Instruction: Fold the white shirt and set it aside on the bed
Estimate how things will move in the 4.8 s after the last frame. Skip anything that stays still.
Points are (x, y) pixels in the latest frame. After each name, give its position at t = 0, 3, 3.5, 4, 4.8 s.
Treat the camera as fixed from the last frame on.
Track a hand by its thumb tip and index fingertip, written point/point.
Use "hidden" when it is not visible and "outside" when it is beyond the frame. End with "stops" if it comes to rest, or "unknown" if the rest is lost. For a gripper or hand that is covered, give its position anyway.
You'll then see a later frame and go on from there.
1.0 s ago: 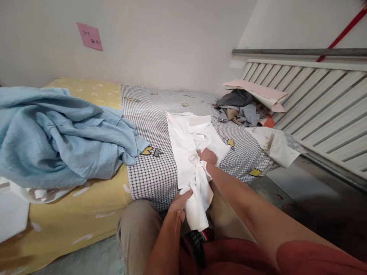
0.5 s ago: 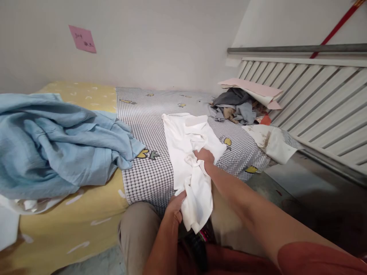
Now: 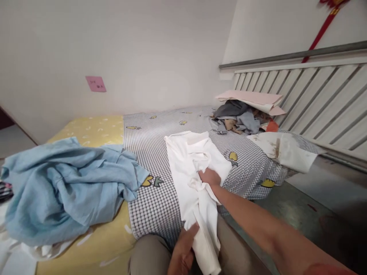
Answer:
white shirt: (196, 182) (196, 188) (196, 179) (195, 173) (179, 175)
left hand: (197, 220)/(196, 217) (169, 221)/(166, 213) (160, 169)/(155, 165) (170, 148)/(168, 149) (137, 156)/(137, 156)

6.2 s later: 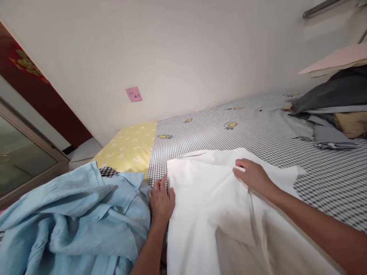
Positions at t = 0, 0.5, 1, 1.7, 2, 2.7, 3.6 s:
white shirt: (225, 228) (225, 232) (225, 227) (242, 272) outside outside outside
left hand: (168, 187)/(165, 176) (168, 187)/(169, 179) (193, 187)/(198, 177) (193, 232)/(188, 211) outside unknown
right hand: (233, 171)/(237, 175) (206, 202)/(196, 189) (204, 205)/(196, 195) (229, 193)/(221, 178) unknown

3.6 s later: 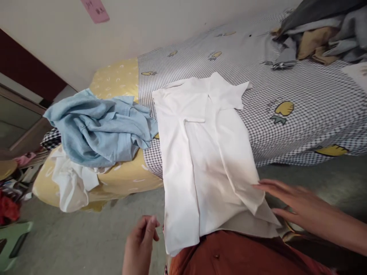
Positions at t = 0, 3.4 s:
white shirt: (205, 151) (186, 128)
right hand: (269, 201)/(253, 191) (168, 105)/(167, 108)

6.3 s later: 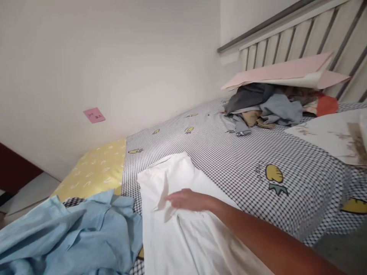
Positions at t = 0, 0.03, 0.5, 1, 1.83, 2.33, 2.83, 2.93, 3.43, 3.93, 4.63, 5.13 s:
white shirt: (186, 228) (186, 227) (183, 225) (199, 241) (212, 266) (215, 263) (218, 267) (217, 268) (215, 262) outside (209, 266) (200, 240)
right hand: (171, 202)/(164, 199) (170, 193)/(164, 194) (185, 166)/(186, 159) (208, 179)/(206, 169) outside outside outside outside outside outside outside (241, 225)/(230, 207)

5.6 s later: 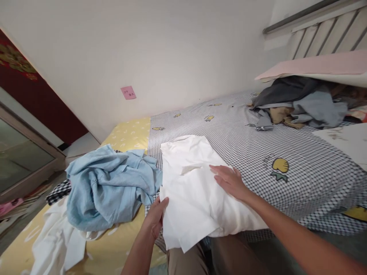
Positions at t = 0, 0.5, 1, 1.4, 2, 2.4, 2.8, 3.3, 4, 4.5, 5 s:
white shirt: (200, 189) (194, 188) (196, 188) (198, 188) (197, 186) (197, 183) (196, 183) (193, 183) (197, 186) stops
left hand: (171, 198)/(170, 194) (156, 189)/(153, 185) (166, 236)/(167, 244) (181, 224)/(179, 233) (181, 201)/(179, 209) (193, 179)/(193, 182) (197, 183)/(201, 175) (202, 175)/(201, 177) (173, 186)/(175, 185) (170, 239)/(164, 237) (176, 234)/(175, 236)
right hand: (215, 175)/(209, 167) (208, 180)/(204, 172) (209, 181)/(205, 171) stops

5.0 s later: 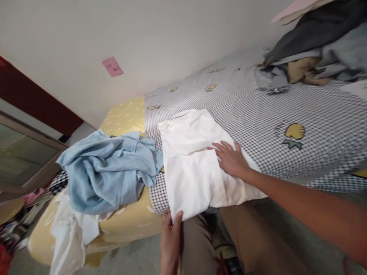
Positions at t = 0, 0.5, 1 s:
left hand: (181, 210)/(181, 210) (176, 210)/(179, 213) (176, 183)/(174, 172)

